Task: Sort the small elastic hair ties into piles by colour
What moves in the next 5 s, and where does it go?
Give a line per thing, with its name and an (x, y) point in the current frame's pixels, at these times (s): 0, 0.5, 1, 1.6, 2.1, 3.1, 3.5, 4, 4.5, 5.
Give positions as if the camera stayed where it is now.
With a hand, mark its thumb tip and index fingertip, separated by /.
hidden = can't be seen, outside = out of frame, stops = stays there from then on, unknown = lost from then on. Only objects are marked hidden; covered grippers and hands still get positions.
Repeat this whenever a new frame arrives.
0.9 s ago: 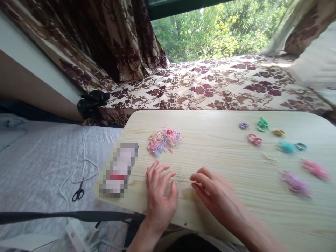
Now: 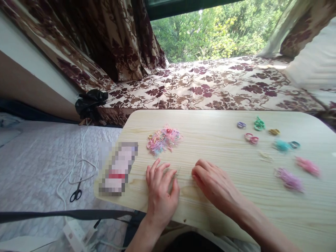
thin teal hair tie: (178, 171) (178, 171) (178, 171) (178, 171) (178, 171) (249, 161) hidden hidden hidden hidden
left hand: (172, 178)/(177, 172) (173, 177)/(178, 173) (173, 177)/(178, 173) (172, 177)/(177, 173) (170, 177)/(176, 172) (173, 178)/(179, 173) (186, 172)/(191, 168) (184, 172)/(189, 168) (179, 171)/(184, 167) (157, 170)/(162, 165)
right hand: (197, 172)/(197, 181) (300, 166)/(299, 170) (297, 150)/(295, 154) (290, 153)/(288, 156) (190, 168)/(186, 169) (251, 159)/(250, 165) (307, 149)/(302, 154) (306, 144)/(286, 138) (303, 151)/(284, 146) (204, 175)/(198, 172)

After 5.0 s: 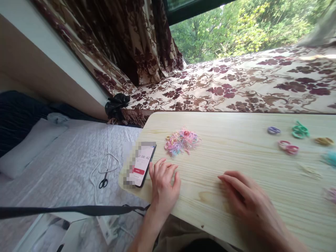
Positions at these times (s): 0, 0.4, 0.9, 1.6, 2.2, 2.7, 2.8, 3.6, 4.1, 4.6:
thin pink hair tie: hidden hidden (189, 157) (194, 168) (204, 175) (203, 176) (202, 176) (260, 189) outside hidden
left hand: (174, 171)/(179, 167) (186, 164)/(189, 153) (191, 170)/(194, 163) (191, 175)/(194, 167) (197, 181)/(202, 173) (185, 177)/(189, 164) (185, 177)/(189, 164) (195, 176)/(200, 166) (201, 178)/(207, 171) (201, 177)/(208, 171)
right hand: (225, 183)/(218, 179) (225, 182)/(218, 178) (227, 181)/(220, 178) (227, 181)/(220, 179) (222, 184)/(213, 180) (208, 174)/(208, 177) (208, 175)/(207, 178) (265, 187)/(261, 193) outside outside

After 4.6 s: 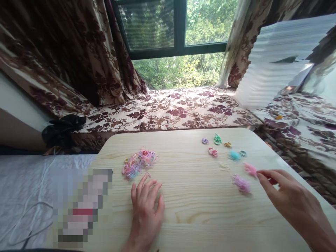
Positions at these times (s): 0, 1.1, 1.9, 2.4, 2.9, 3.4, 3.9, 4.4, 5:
thin pink hair tie: (148, 174) hidden hidden hidden hidden (154, 188) (178, 201) (178, 201) (178, 197)
left hand: (157, 193)/(162, 185) (158, 190)/(161, 185) (144, 181)/(147, 173) (148, 186)/(153, 184) (148, 196)/(155, 192) (150, 184)/(153, 186) (173, 195)/(178, 195) (158, 198)/(164, 193) (161, 196)/(167, 190)
right hand: (255, 173)/(255, 174) (189, 183)/(187, 178) (190, 186)/(186, 183) (190, 186)/(186, 185) (190, 186)/(186, 185) (189, 186)/(186, 185) (191, 188)/(186, 186) (185, 198)/(183, 196) (182, 196)/(183, 202)

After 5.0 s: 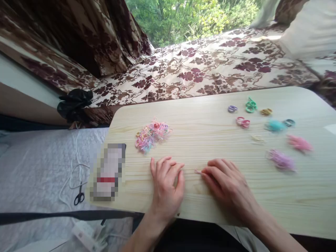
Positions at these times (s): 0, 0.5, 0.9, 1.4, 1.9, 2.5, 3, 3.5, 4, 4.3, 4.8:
thin pink hair tie: (198, 172) (259, 175) (296, 167) (302, 166) hidden hidden hidden hidden hidden hidden hidden
right hand: (204, 171)/(204, 176) (264, 175)/(259, 175) (301, 168)/(299, 169) (308, 169)/(304, 170) (297, 169)/(296, 164) (314, 167)/(311, 170) outside/(324, 145) (217, 164)/(210, 159) outside/(332, 145) (325, 144)/(317, 143) (320, 144)/(315, 146)

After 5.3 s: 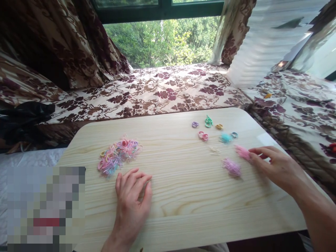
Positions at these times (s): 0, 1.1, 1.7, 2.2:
right hand: (250, 154)/(250, 154) (257, 154)/(255, 151) (258, 154)/(258, 152) (244, 163)/(242, 163)

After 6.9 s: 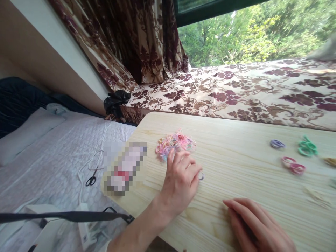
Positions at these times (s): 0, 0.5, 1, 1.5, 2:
thick lavender hair tie: (200, 176) (196, 176) (208, 182) (227, 204) (223, 203)
left hand: (194, 167)/(201, 169) (180, 185)/(189, 182) (178, 184)/(187, 182) (179, 184)/(186, 183) (183, 178)/(189, 174)

